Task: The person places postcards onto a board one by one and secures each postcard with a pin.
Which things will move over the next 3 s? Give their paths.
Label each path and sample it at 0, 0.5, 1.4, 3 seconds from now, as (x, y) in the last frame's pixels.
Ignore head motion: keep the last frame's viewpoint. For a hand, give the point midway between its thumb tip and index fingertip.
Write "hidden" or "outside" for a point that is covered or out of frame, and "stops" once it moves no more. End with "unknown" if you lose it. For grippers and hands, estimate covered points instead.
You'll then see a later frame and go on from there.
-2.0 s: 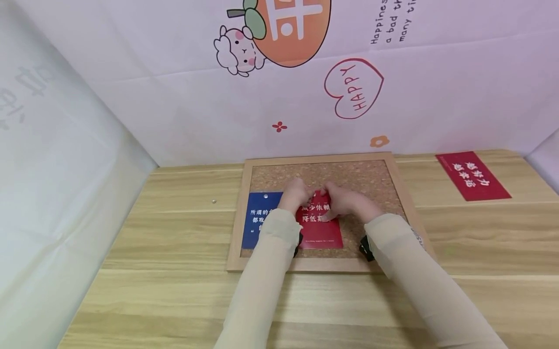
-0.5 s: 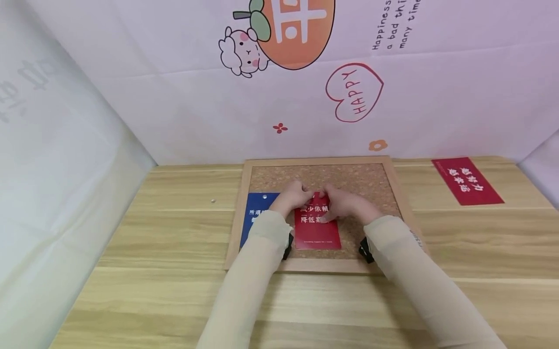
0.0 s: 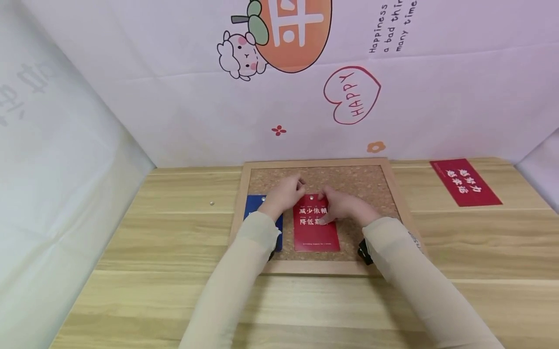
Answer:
left hand: (311, 185) (286, 170) (260, 174) (254, 184)

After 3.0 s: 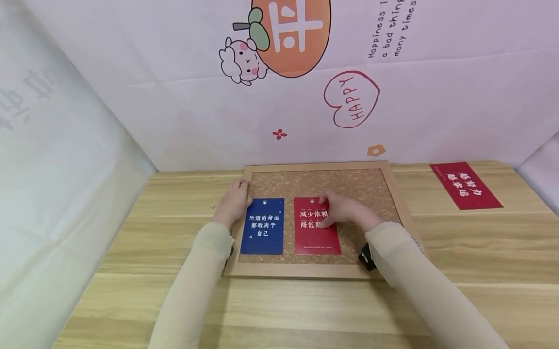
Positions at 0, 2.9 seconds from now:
right hand: (325, 213) (477, 204)

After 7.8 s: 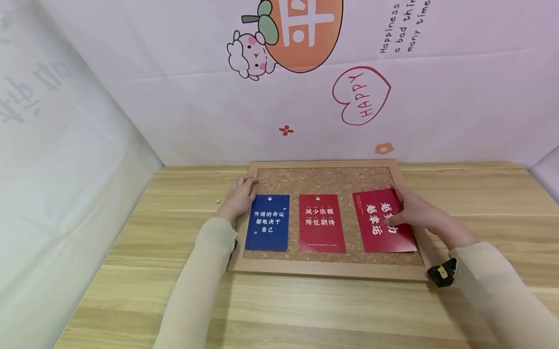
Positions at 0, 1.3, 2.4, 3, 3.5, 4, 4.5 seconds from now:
left hand: (263, 185) (263, 184) (263, 184) (264, 183) (255, 177) (235, 184) (227, 193)
right hand: (393, 202) (388, 206) (382, 207) stops

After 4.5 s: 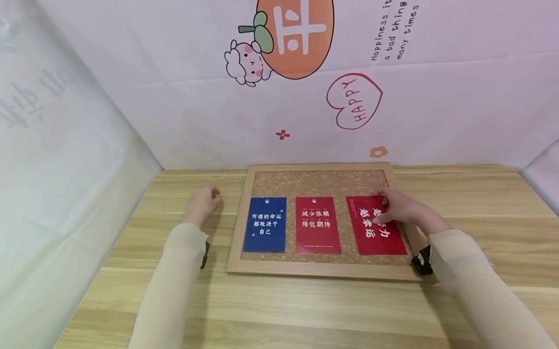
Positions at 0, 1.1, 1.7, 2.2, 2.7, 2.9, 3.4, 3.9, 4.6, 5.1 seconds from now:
small silver pushpin: hidden (216, 205) hidden hidden (226, 198) (231, 196) (240, 193) (255, 192) (268, 188) (280, 187)
left hand: (225, 196) (222, 206) (223, 205) (224, 201) (232, 197) (237, 195) (246, 193) (262, 192) (275, 190) (285, 187)

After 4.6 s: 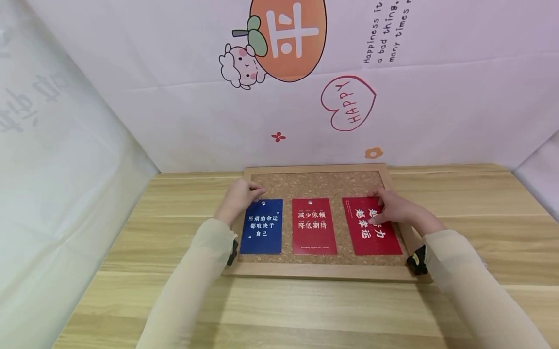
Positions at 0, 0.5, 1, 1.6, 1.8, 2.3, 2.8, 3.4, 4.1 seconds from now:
small silver pushpin: (265, 190) (276, 189) (291, 190) (301, 192) (303, 193) (302, 192) hidden hidden hidden
left hand: (271, 192) (281, 189) (293, 191) (305, 193) (307, 192) (307, 189) (312, 195) stops

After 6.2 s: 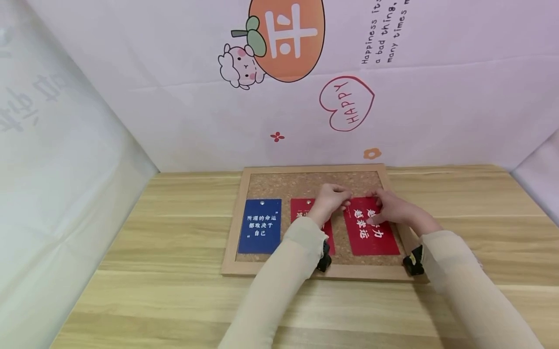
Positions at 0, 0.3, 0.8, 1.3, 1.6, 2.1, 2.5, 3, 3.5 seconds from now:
small silver pushpin: (350, 197) (355, 200) (361, 201) (361, 201) (361, 201) hidden hidden hidden hidden
left hand: (357, 192) (362, 196) (368, 199) stops

